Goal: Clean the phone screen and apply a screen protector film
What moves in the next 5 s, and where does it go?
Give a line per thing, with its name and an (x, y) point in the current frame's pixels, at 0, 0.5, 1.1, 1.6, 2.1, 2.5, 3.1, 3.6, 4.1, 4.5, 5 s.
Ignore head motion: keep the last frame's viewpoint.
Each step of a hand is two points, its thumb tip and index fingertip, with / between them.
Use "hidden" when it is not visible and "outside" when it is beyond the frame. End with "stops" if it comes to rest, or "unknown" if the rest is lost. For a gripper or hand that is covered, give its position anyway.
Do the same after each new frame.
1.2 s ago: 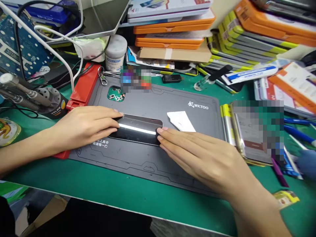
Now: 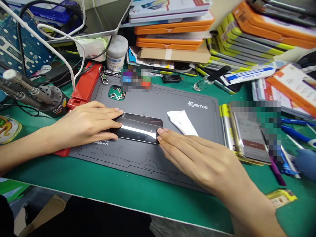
left hand: (116, 137)/(121, 127) (115, 136)/(122, 127) (116, 137)/(121, 128) (116, 137)/(120, 126) (116, 138)/(122, 127) (115, 137)/(120, 125) (115, 137)/(120, 127) (115, 135)/(120, 126) (115, 134)/(121, 125) (116, 132)/(122, 110) (116, 136)/(123, 106)
right hand: (171, 144)/(157, 141) (170, 145)/(159, 140) (170, 145)/(159, 142) (169, 145)/(159, 142) (168, 146)/(159, 143) (171, 144)/(160, 141) (171, 145)/(160, 141) (164, 145)/(157, 130) (154, 140)/(157, 118) (153, 138)/(158, 117) (153, 139)/(160, 115)

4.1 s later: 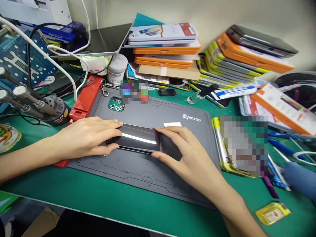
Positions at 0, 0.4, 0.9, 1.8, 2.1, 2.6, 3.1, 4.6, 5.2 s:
left hand: (115, 145)/(121, 136) (116, 143)/(122, 121) (116, 146)/(123, 118) (114, 143)/(125, 115) (114, 143)/(125, 115) (115, 142)/(127, 114) (115, 142)/(126, 108) (113, 145)/(123, 116) (113, 145)/(124, 117)
right hand: (153, 151)/(155, 130) (152, 150)/(157, 130) (152, 151)/(159, 128) (155, 149)/(162, 129) (154, 150)/(162, 129) (152, 151)/(161, 129) (150, 151)/(159, 131) (168, 185)/(168, 167) (177, 181)/(168, 165)

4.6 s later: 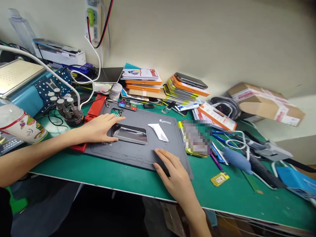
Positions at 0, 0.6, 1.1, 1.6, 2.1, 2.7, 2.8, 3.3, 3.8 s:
white cleaning wipe: (159, 132) (159, 132) (160, 135) (148, 136) (148, 144) (146, 134) (146, 133) (145, 133) (144, 139)
right hand: (156, 164)/(154, 149) (161, 159)/(155, 150) (160, 136)/(158, 136) (150, 142)/(144, 139) (151, 151)/(142, 145) (147, 142)/(142, 131) (146, 142)/(141, 131) (144, 142)/(140, 133) (140, 151)/(138, 137)

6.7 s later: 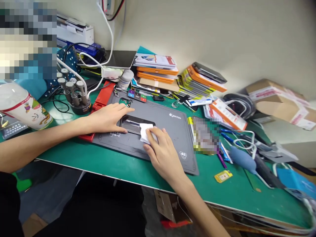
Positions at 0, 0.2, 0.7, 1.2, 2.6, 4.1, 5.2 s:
white cleaning wipe: (146, 132) (144, 129) (140, 128) (137, 126) (131, 129) (125, 128) (123, 116)
left hand: (127, 131)/(133, 110) (127, 131)/(133, 111) (126, 131)/(132, 110) (126, 131)/(132, 110) (124, 131)/(132, 110) (117, 107)/(126, 99) (119, 105)/(127, 104)
right hand: (145, 144)/(143, 128) (142, 140)/(140, 125) (139, 137)/(137, 124) (135, 136)/(135, 123) (129, 141)/(129, 126) (122, 143)/(123, 126) (120, 127)/(122, 117)

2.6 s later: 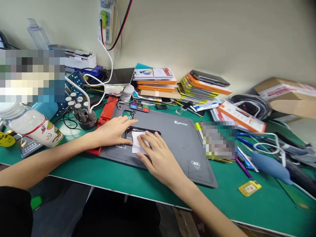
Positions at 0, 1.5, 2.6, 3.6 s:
white cleaning wipe: (138, 142) (131, 140) (128, 129) (158, 141)
left hand: (131, 144)/(136, 122) (122, 120)/(130, 113) (124, 119)/(131, 117) (135, 136)/(132, 124)
right hand: (137, 154)/(135, 138) (129, 156)/(129, 139) (126, 139)/(127, 130) (162, 144)/(160, 137)

